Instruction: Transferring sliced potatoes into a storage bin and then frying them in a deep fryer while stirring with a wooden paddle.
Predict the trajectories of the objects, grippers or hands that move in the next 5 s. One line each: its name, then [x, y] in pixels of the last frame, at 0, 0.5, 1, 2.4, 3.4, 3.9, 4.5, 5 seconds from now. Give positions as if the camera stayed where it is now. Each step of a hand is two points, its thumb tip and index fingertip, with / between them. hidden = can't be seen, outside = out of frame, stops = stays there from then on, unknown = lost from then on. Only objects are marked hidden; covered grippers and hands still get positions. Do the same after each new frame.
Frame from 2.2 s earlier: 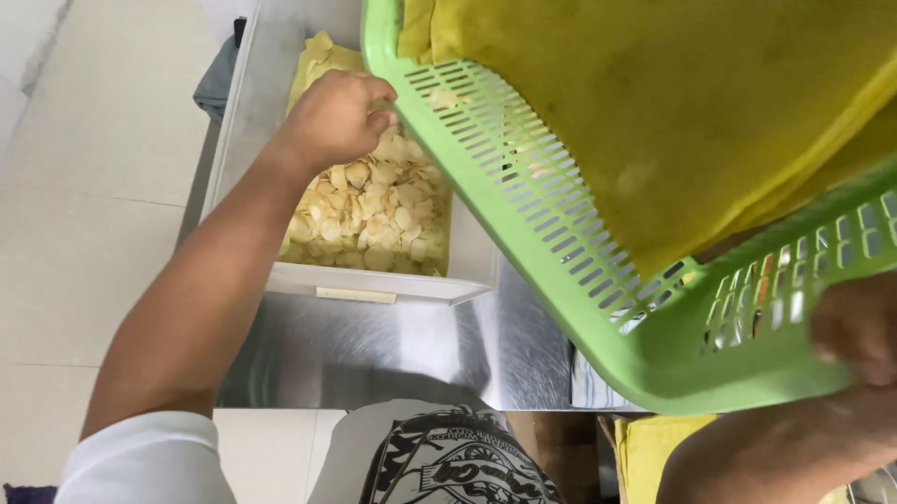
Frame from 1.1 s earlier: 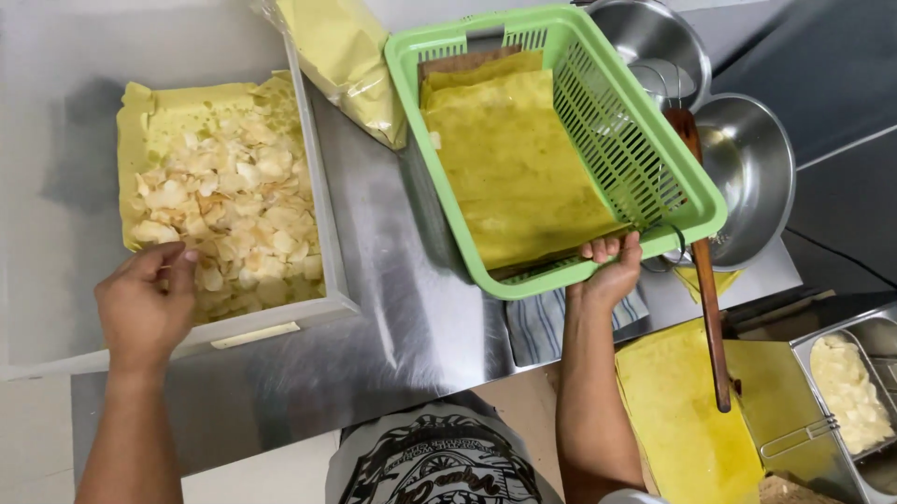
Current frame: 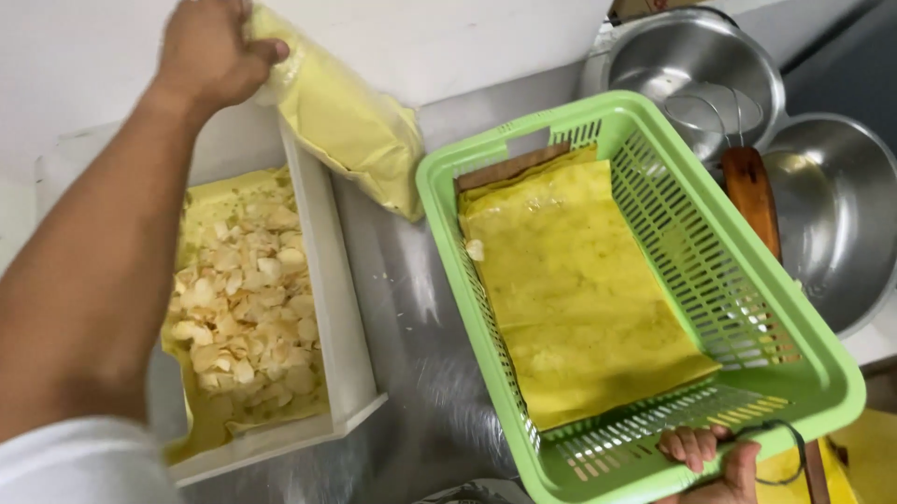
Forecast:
green plastic basket lined with yellow paper: [624, 294] [541, 182] stops
clear plastic bag of yellow paper: [336, 115] [354, 190] [361, 191] [350, 198] [339, 164] [347, 178] stops
pile of fried potato chips: [249, 305] [249, 305] [249, 305] [249, 305] [249, 305] [249, 305] [212, 278] [273, 257]
left hand: [285, 48]/[249, 42] [381, 199]/[349, 182] [367, 270]/[378, 224] [242, 251]/[275, 239] [102, 327]/[83, 292] [47, 334]/[63, 288] [86, 406]/[89, 384] [74, 409]/[78, 397]
right hand: [752, 444]/[722, 435] [619, 317]/[615, 325] [552, 262]/[558, 263] [317, 145]/[333, 111] [252, 210]/[274, 196] [126, 162]/[152, 173] [186, 353]/[164, 326] [245, 226]/[266, 193]

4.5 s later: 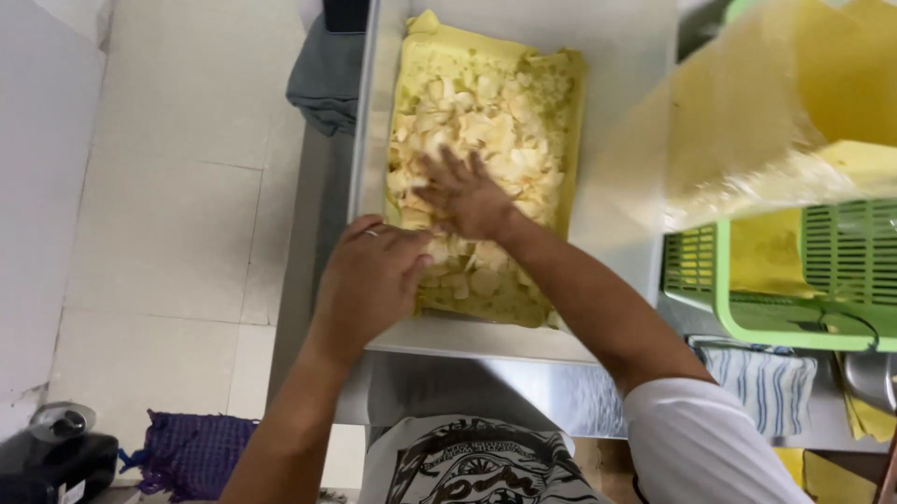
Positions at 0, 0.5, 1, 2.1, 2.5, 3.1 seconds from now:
pile of fried potato chips: [474, 161] [483, 156] [474, 157] [483, 168] [490, 175] [490, 175]
left hand: [426, 265]/[430, 241] [413, 262]/[416, 250] [408, 265]/[421, 251] [409, 265]/[428, 245] [420, 268]/[435, 253] [692, 459]/[697, 444]
right hand: [434, 231]/[415, 191] [512, 117]/[538, 89] [466, 270]/[444, 231] [517, 300]/[507, 271] [641, 397]/[639, 375] [794, 406]/[851, 423]

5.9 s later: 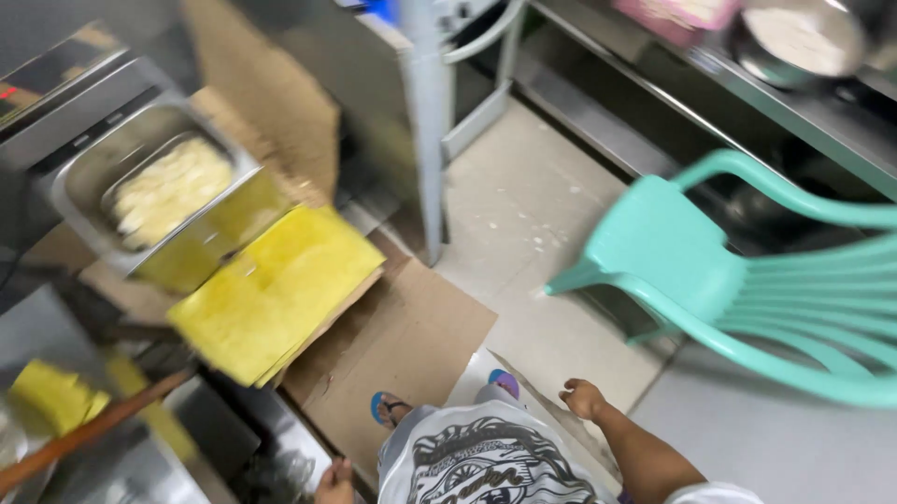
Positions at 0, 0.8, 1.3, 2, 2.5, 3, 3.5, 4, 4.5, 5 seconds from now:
long wooden paddle with mesh skimmer: [70, 441] [70, 441] [70, 441] [70, 441] [70, 441] [70, 441] [70, 441] [70, 441] outside [125, 204]
wire fryer basket of potato slices: [171, 192] [171, 192] [171, 192] [171, 192] [171, 192] [171, 192] [151, 179] [138, 183] stops
left hand: [348, 453]/[348, 462] [259, 472]/[258, 459] unknown
right hand: [556, 390]/[563, 386] [417, 348]/[420, 337] [503, 389]/[507, 379] [556, 417]/[561, 410] [462, 370]/[461, 362] [242, 248]/[251, 253] [195, 224]/[216, 239] [162, 267]/[169, 243] [76, 419]/[62, 407] [224, 253]/[212, 245]

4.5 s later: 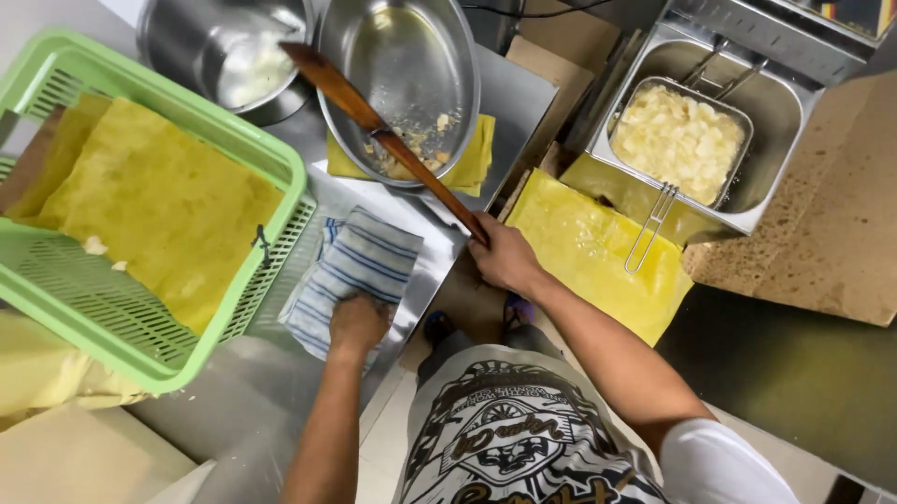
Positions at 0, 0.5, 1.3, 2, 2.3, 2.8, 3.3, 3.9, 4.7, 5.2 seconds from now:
long wooden paddle with mesh skimmer: [381, 133] [699, 213] [767, 259] [792, 246] [809, 276] [805, 265] [814, 253] [807, 264] [809, 286] [822, 310]
left hand: [389, 309]/[371, 305] [384, 271]/[388, 283] [384, 270]/[386, 285] [382, 269]/[383, 285] [380, 269]/[382, 284] [381, 269]/[380, 285] [381, 267]/[380, 283] [383, 268]/[382, 283] [584, 284]/[579, 286] [638, 263]/[624, 256]
right hand: [472, 244]/[473, 217] [694, 363]/[691, 336] [784, 391]/[796, 358] [796, 397]/[816, 348] outside/[892, 392] [873, 433]/[877, 375] [889, 425]/[895, 366] [850, 435]/[872, 390] [827, 445]/[844, 402] [895, 500]/outside

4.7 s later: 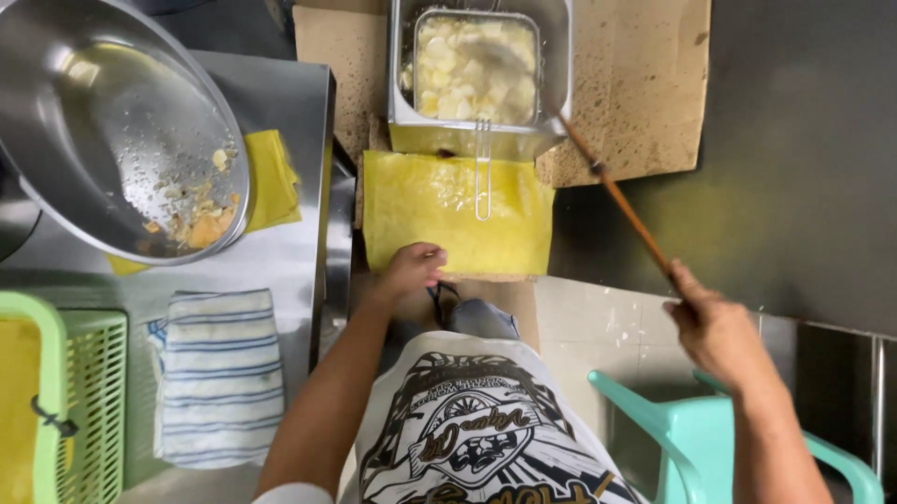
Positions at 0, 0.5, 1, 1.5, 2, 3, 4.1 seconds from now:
long wooden paddle with mesh skimmer: [607, 182] [621, 203] [588, 194] [572, 201] [586, 196] [613, 189] [635, 205]
left hand: [444, 253]/[444, 254] [486, 206]/[475, 202] [477, 208]/[482, 209] [479, 209]/[481, 209] [474, 209]/[477, 210] [482, 224]/[466, 210] [389, 335]/[392, 333]
right hand: [674, 310]/[676, 265] [734, 330]/[727, 281] [657, 321]/[659, 277] [640, 337]/[642, 291] [649, 323]/[654, 279] [678, 320]/[685, 273] [700, 318]/[698, 278]

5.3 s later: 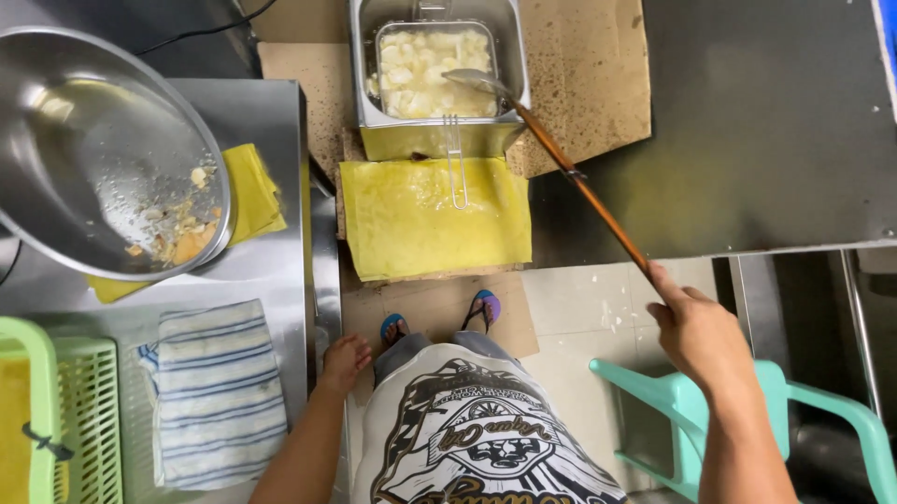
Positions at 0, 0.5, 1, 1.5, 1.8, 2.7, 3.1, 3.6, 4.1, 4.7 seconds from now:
long wooden paddle with mesh skimmer: [583, 186] [622, 142] [600, 108] [615, 149] [598, 139] [567, 177] [561, 171] [582, 155] [566, 140] [547, 123]
left hand: [363, 337]/[359, 332] [366, 343]/[363, 341] [378, 343]/[376, 341] [371, 344]/[369, 342] [378, 335]/[376, 333] [460, 241]/[460, 200] [446, 244]/[457, 202] [445, 247]/[456, 206] [453, 248]/[456, 209] [453, 249]/[456, 209]
right hand: [655, 310]/[651, 262] [728, 266]/[716, 219] [702, 219]/[691, 175] [740, 258]/[722, 211] [730, 235]/[691, 196] [655, 295]/[654, 258] [652, 272]/[651, 238] [660, 260]/[662, 231] [633, 241]/[636, 217] [626, 232]/[627, 204]

